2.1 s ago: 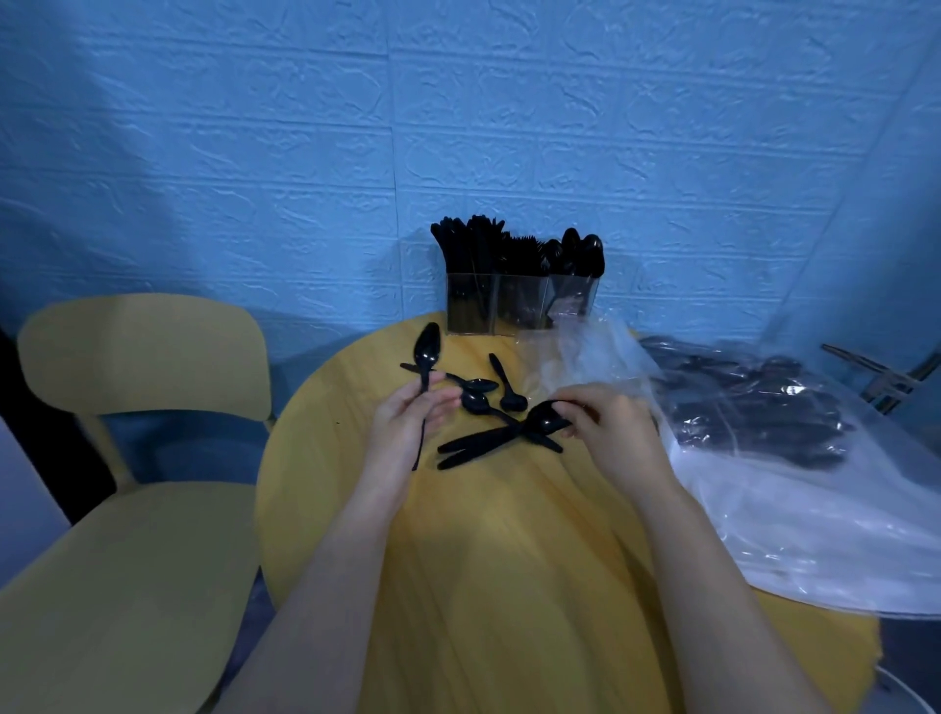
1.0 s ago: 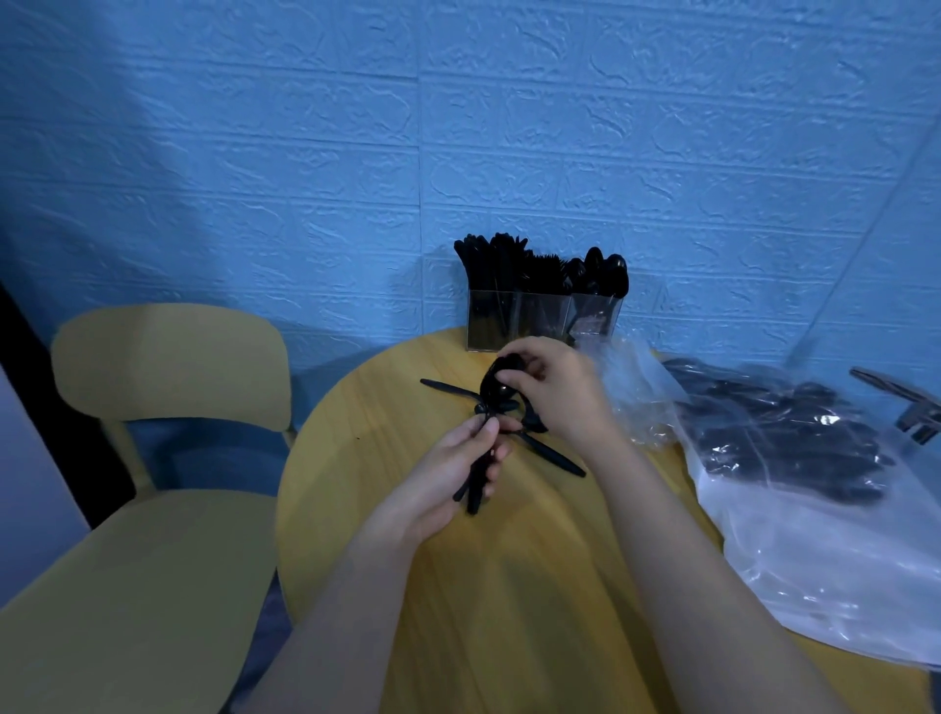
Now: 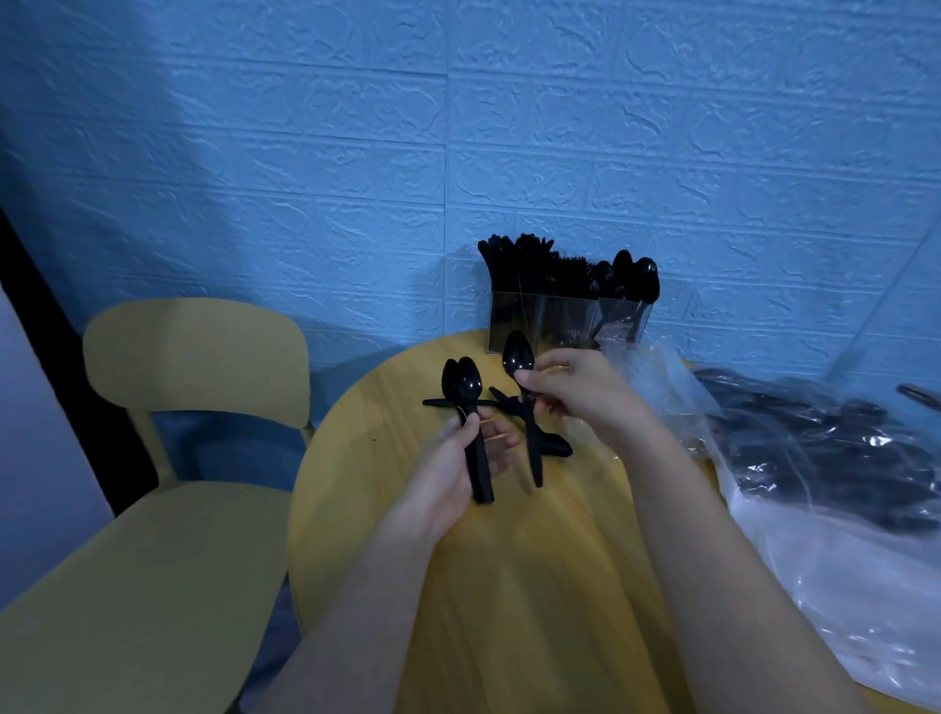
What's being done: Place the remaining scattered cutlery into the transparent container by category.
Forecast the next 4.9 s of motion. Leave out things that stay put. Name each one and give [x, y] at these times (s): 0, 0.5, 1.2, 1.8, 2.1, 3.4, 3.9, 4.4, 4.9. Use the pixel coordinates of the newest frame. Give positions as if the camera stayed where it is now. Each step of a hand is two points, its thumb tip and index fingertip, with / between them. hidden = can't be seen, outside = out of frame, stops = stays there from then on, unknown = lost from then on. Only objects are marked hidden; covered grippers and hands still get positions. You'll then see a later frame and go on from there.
bunch of black plastic spoons: [470, 427] [489, 428] [461, 421] [491, 434] [492, 441] [472, 436] [517, 456] [595, 406] [716, 306]
black plastic spoon: [526, 400] [495, 416] hidden hidden hidden hidden hidden hidden hidden
black plastic spoon: [534, 425] [534, 425] [533, 397] [529, 432] [502, 437] hidden hidden hidden hidden
black plastic spoon: [479, 403] [479, 403] [479, 403] [479, 403] [479, 403] [562, 387] [535, 442] hidden hidden
left hand: [479, 415]/[498, 413] [503, 407]/[520, 413] [466, 407]/[491, 410] [502, 419]/[530, 430] [501, 409]/[527, 426] [482, 411]/[496, 427] [527, 430]/[549, 460] [624, 391]/[618, 418] [604, 317]/[617, 312]
right hand: [512, 373]/[520, 381] [490, 382]/[513, 390] [573, 403]/[567, 404] [535, 368]/[529, 355] [505, 385]/[499, 370] [602, 343]/[592, 335] [544, 382]/[534, 376] [605, 370]/[603, 356] [741, 287]/[741, 277]

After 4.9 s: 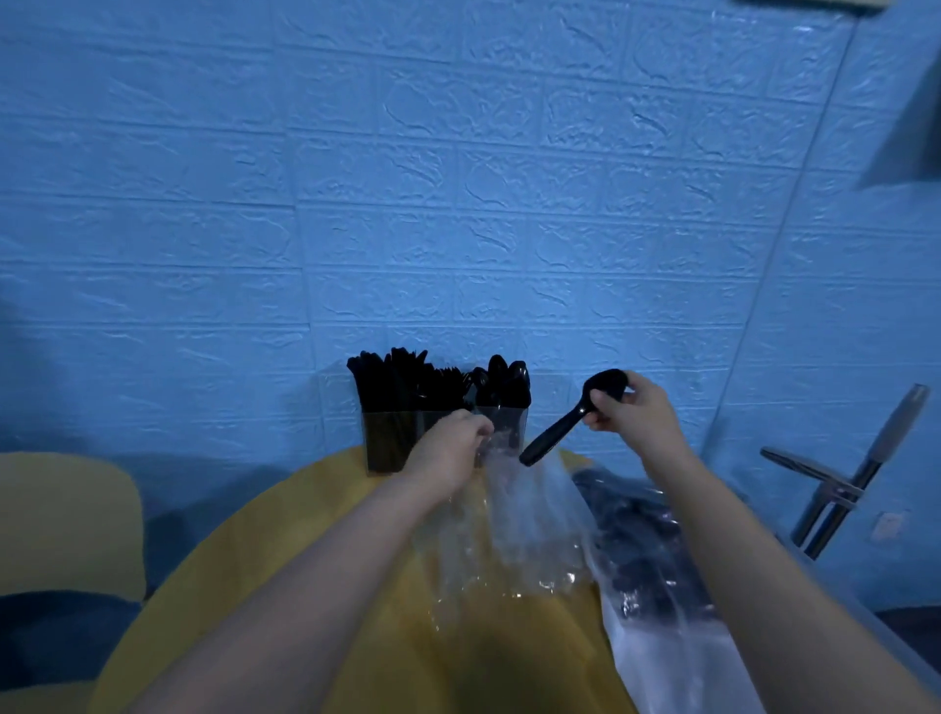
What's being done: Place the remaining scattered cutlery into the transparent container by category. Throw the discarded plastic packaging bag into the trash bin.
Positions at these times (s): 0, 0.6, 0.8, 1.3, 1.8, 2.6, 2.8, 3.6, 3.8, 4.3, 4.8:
bunch of black plastic spoons: [576, 415] [542, 365] [536, 363] [540, 362] [512, 391] hidden hidden hidden hidden hidden hidden
empty clear plastic bag: [515, 530] [515, 530] [515, 530] [515, 530] [515, 530] [497, 533] [482, 537] [477, 576] [487, 581] [521, 580] [513, 599]
left hand: [474, 435]/[489, 426] [469, 410]/[486, 395] [470, 411]/[489, 397] [480, 414]/[508, 384] [478, 420]/[500, 389] [429, 513]/[416, 500] [438, 521]/[434, 521] [480, 563]/[479, 556] [498, 580]/[483, 550] [526, 605]/[512, 569] [512, 597]/[513, 604]
right hand: [595, 396]/[593, 386] [561, 341]/[558, 336] [550, 340]/[547, 334] [552, 341]/[551, 334] [507, 380]/[512, 352] [489, 486]/[528, 452] [480, 527]/[516, 489] [485, 534]/[475, 539] [512, 536]/[452, 564] [540, 582]/[542, 547] [535, 588]/[527, 572]

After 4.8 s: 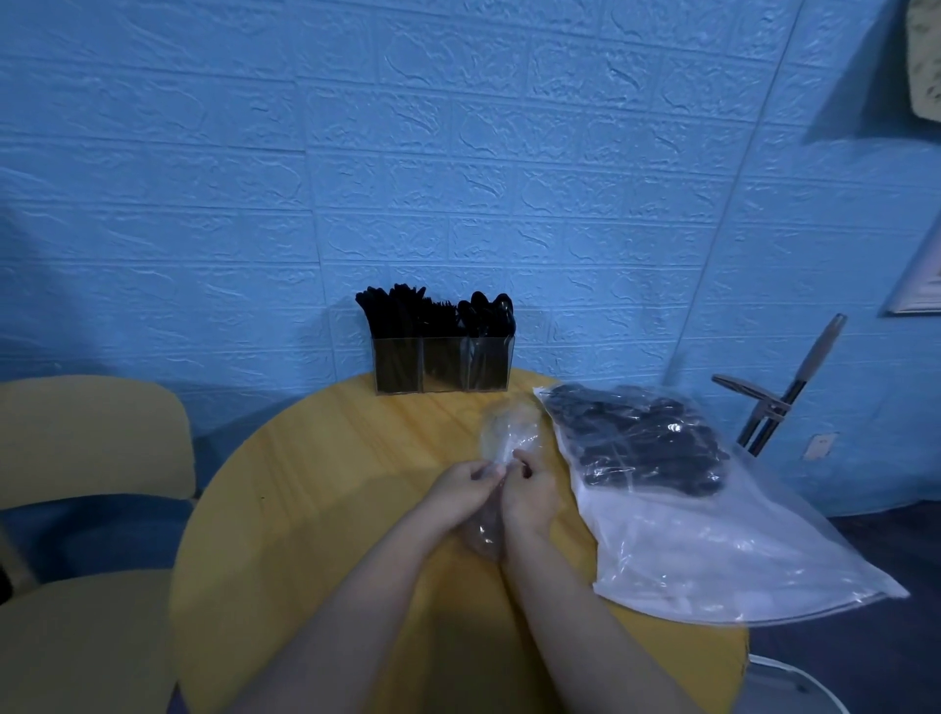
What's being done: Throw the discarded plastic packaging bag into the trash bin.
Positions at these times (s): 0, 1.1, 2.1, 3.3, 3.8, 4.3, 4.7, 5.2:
empty clear plastic bag: [503, 471] [489, 501] [476, 507] [454, 529] [516, 545] [929, 689] outside outside
left hand: [502, 468]/[503, 477] [466, 501]/[493, 478] [482, 490]/[476, 499] [456, 578]/[456, 495] [492, 553]/[503, 536] outside outside outside
right hand: [520, 462]/[513, 455] [498, 498]/[484, 481] [493, 489]/[469, 532] [469, 521]/[473, 520] [519, 608]/[522, 519] outside outside outside

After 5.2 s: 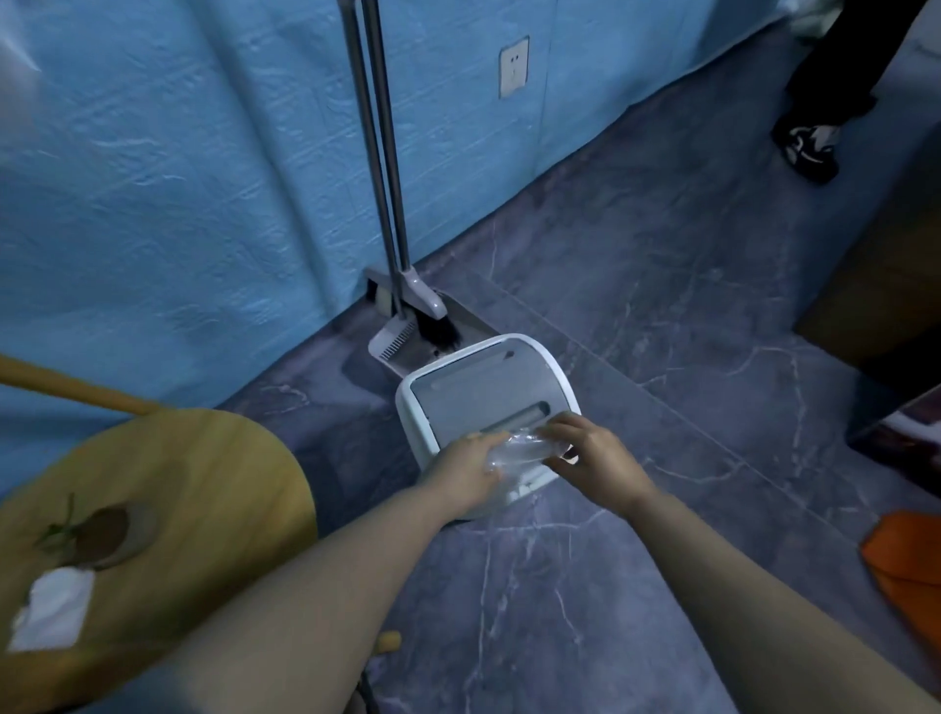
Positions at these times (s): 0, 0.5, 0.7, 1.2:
empty clear plastic bag: [523, 452] [503, 431] [499, 434] hidden
gray trash bin swing lid: [488, 400] [475, 366] stops
left hand: [498, 469]/[511, 432] [468, 476]/[497, 441] [476, 469]/[500, 444] [484, 461]/[501, 447]
right hand: [543, 461]/[531, 438] [523, 434]/[509, 412] [527, 433]/[513, 410] [515, 454]/[515, 421]

